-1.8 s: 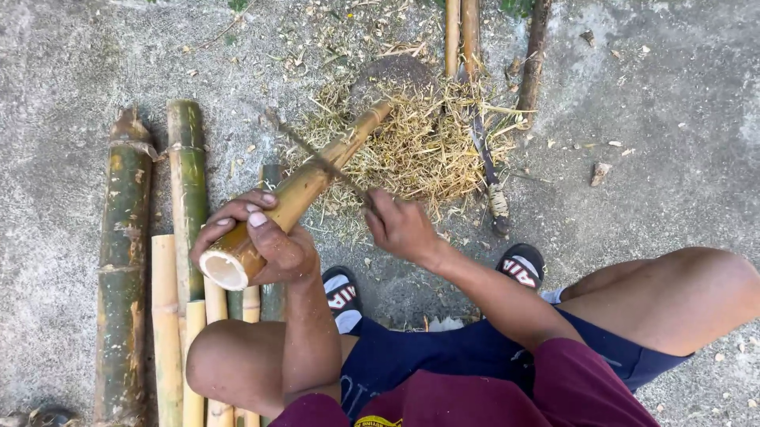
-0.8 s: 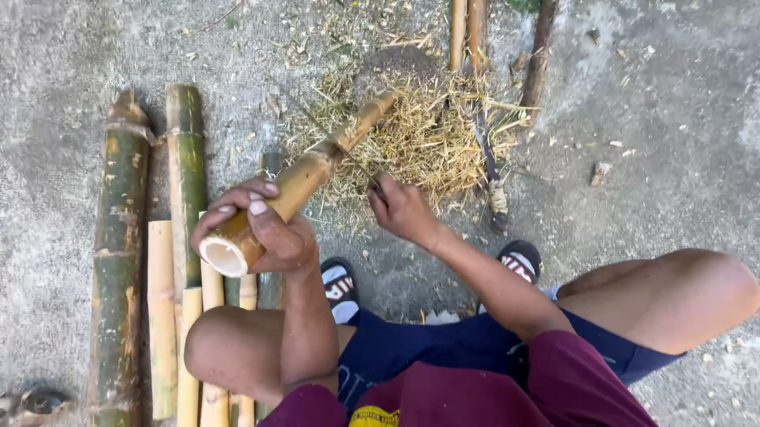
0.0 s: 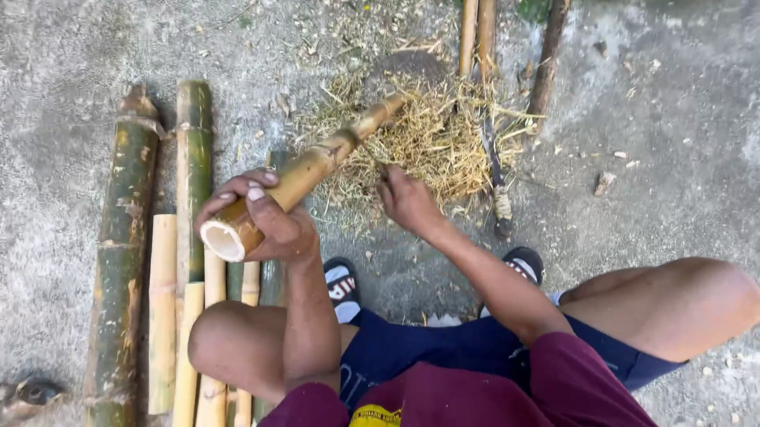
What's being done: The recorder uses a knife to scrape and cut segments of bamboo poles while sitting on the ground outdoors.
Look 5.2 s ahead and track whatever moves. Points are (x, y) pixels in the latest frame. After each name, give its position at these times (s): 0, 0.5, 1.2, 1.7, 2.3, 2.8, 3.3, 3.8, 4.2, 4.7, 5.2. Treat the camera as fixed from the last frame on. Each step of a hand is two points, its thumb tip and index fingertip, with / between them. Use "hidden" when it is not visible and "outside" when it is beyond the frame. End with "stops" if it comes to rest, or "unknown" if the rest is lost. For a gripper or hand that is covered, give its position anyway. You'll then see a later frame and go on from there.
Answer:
yellowish scraped bamboo pole: (311, 167) (301, 172) (361, 173) (410, 18) (447, 15) (445, 25) (421, 43) (376, 94) (318, 141) (313, 158) (306, 145)
long knife with wooden handle: (350, 140) (340, 142) (355, 84) (440, 8) (477, 17) (479, 27) (492, 30) (404, 51) (350, 86) (364, 125) (346, 133)
left hand: (253, 195)/(221, 196) (243, 199)/(213, 203) (386, 212)/(333, 189) (449, 253)/(350, 175) (355, 181)/(305, 143) (316, 206)/(262, 176) (344, 225)/(208, 183) (337, 217)/(163, 184) (283, 174)/(277, 161) (267, 214)/(254, 198) (260, 219)/(249, 199)
right hand: (381, 183)/(384, 175) (381, 185)/(381, 185) (359, 188)/(372, 139) (387, 56)/(412, 11) (423, 40)/outside (427, 44)/(450, 10) (449, 18)/(460, 30) (376, 107)/(392, 70) (382, 159)/(384, 149) (401, 157)/(397, 159) (397, 162)/(388, 165)

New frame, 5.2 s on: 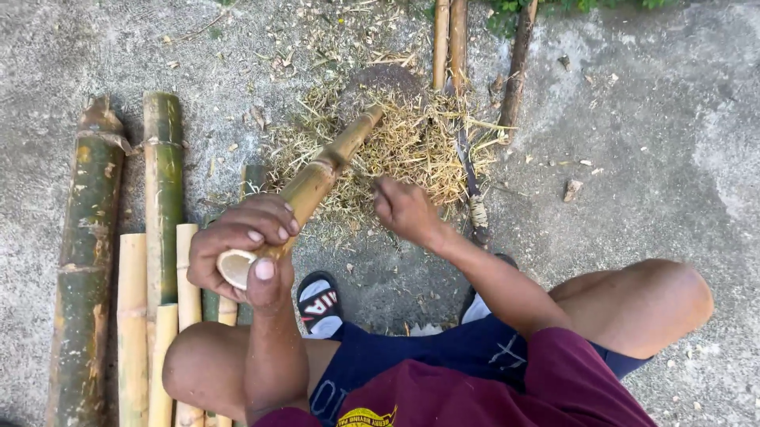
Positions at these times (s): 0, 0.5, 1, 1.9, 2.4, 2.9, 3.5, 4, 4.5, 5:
yellowish scraped bamboo pole: (312, 185) (304, 183) (308, 185) (308, 184) (297, 178) (301, 177) (306, 177) (315, 180) (313, 184) (311, 178)
long knife with wooden handle: (337, 159) (331, 143) (324, 162) (366, 140) (363, 129) (331, 147) (352, 136) (371, 129) (353, 143) (336, 146)
left hand: (266, 262)/(252, 240) (244, 245)/(228, 225) (245, 246)/(230, 229) (240, 243)/(225, 226) (241, 236)/(223, 222) (241, 241)/(226, 224) (237, 241)/(223, 225) (252, 243)/(234, 228) (244, 237)/(229, 225) (239, 242)/(223, 229)
right hand: (388, 188)/(379, 191) (381, 187)/(380, 189) (376, 197)/(374, 194) (392, 173)/(395, 174) (395, 179)/(390, 177) (380, 192)/(374, 192) (384, 176)/(378, 181) (395, 174)/(389, 173) (388, 183)/(382, 186) (380, 192)/(372, 191)

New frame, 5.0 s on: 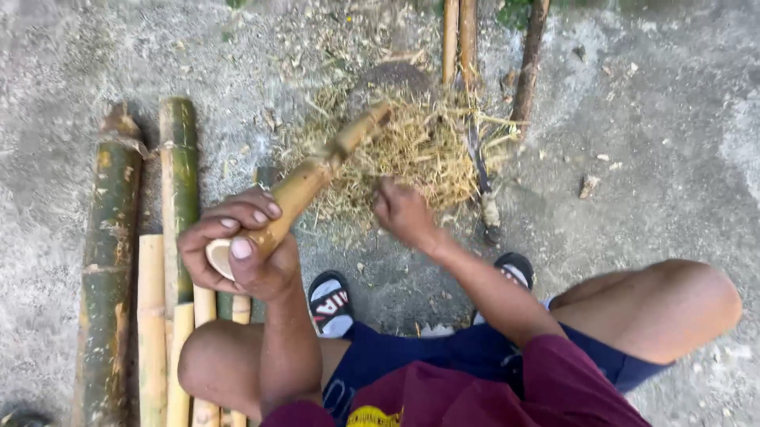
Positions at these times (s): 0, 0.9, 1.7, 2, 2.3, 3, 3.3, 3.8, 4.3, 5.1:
yellowish scraped bamboo pole: (305, 183) (300, 181) (294, 183) (290, 185) (290, 174) (301, 173) stops
long knife with wooden handle: (341, 152) (338, 153) (318, 166) (304, 170) (340, 144) (321, 150) (332, 153) (364, 136) stops
left hand: (237, 245)/(224, 234) (227, 236)/(216, 222) (214, 233)/(207, 224) (203, 229)/(194, 218) (204, 227)/(196, 219) (218, 219)/(211, 210) (221, 224)/(215, 216) (214, 222)/(208, 216) (208, 221)/(204, 210) (217, 221)/(218, 210)
right hand: (385, 195)/(377, 194) (381, 189)/(375, 190) (367, 197)/(364, 194) (367, 204)/(364, 205) (378, 189)/(376, 193) (363, 198)/(364, 197) (371, 194)/(371, 196) (392, 177)/(387, 183) (399, 179)/(395, 178) (393, 176)/(388, 184)

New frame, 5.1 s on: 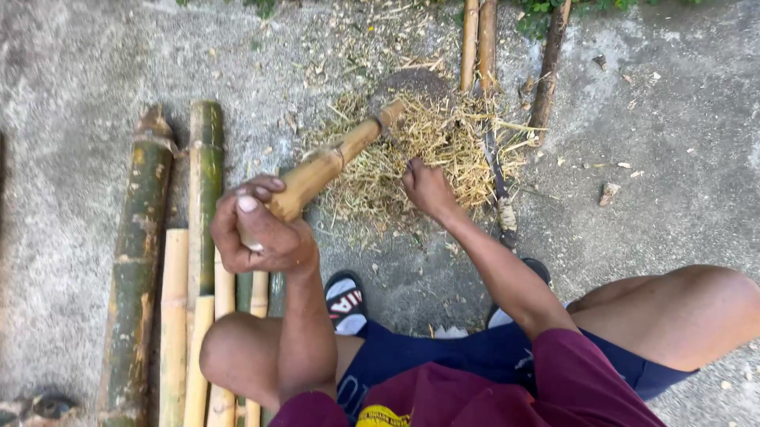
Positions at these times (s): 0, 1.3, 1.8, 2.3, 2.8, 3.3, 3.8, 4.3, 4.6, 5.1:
long knife with wooden handle: (386, 130) (386, 133) (383, 126) (376, 129) (359, 140) (344, 146) (331, 151) (339, 149) (391, 132) (421, 147)
left hand: (243, 207)/(245, 196) (241, 201)/(242, 193) (236, 206)/(239, 196) (235, 201)/(237, 192) (228, 200)/(231, 192) (231, 200)/(231, 190) (225, 198)/(226, 191) (236, 195)/(241, 187) (238, 198)/(239, 192) (201, 209)/(217, 203)
right hand: (412, 174)/(406, 183) (411, 177)/(404, 182) (407, 178)/(400, 185) (405, 177)/(399, 181) (392, 177)/(385, 184) (385, 192)/(381, 198) (376, 196)/(369, 200) (384, 193)/(377, 193) (409, 179)/(405, 184) (431, 188)/(429, 187)

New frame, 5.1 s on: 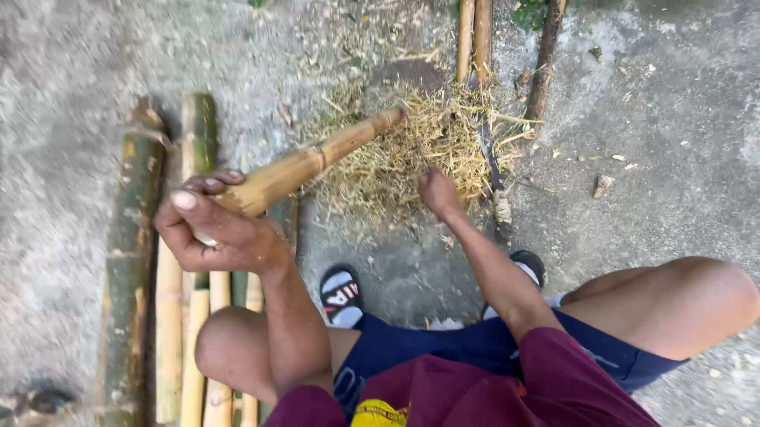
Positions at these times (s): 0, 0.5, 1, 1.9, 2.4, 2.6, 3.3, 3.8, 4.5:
yellowish scraped bamboo pole: (303, 165) (320, 164) (326, 164) (324, 160) (324, 161) (318, 155) (320, 162) stops
long knife with wooden handle: (414, 140) (331, 149) (351, 146) (371, 131) (377, 128) (351, 135) (376, 126) (392, 122) (374, 136)
left hand: (185, 208)/(203, 202) (248, 205)/(217, 194) (252, 206)/(246, 198) (258, 207)/(249, 197) (253, 205)/(247, 195) (249, 200)/(244, 194) (255, 206)/(245, 198) (267, 210)/(257, 198) (259, 204)/(250, 193)
right hand: (426, 181)/(424, 180) (378, 198)/(376, 201) (393, 181)/(386, 186) (402, 173)/(393, 177) (407, 165)/(399, 168) (396, 177)/(389, 179) (407, 168)/(398, 171) (419, 167)/(410, 169) (409, 178)/(407, 179)

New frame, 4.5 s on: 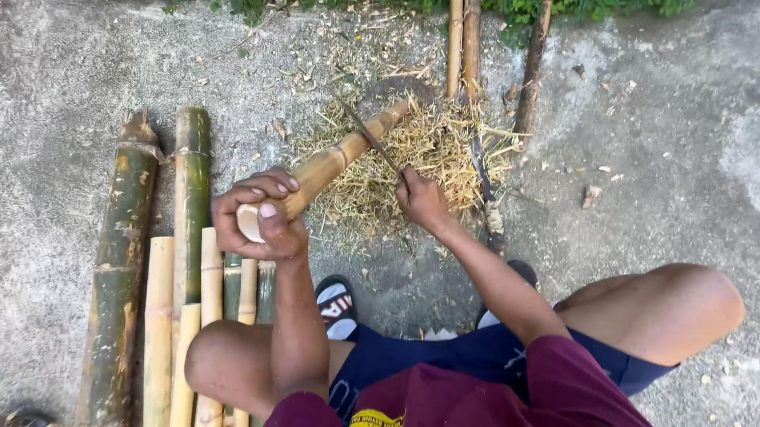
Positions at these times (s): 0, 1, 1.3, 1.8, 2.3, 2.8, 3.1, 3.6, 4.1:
yellowish scraped bamboo pole: (325, 166) (328, 166) (328, 167) (308, 163) (337, 171) (344, 174) (343, 174) stops
long knife with wooden handle: (373, 141) (381, 146) (439, 141) (425, 146) (367, 151) (344, 165) (342, 162) (343, 165) (372, 144)
left hand: (264, 204)/(254, 193) (259, 209)/(250, 198) (277, 226)/(267, 215) (211, 199)/(216, 181) (276, 219)/(276, 201) (290, 229)/(286, 216) (287, 232)/(280, 217) (288, 225)/(283, 210) (275, 223)/(266, 201)
right hand: (407, 184)/(405, 184) (412, 186)/(406, 190) (442, 173)/(446, 177) (432, 190)/(422, 178) (395, 198)/(389, 186) (391, 201)/(384, 191) (382, 202)/(380, 187) (387, 206)/(384, 193) (404, 186)/(400, 172)

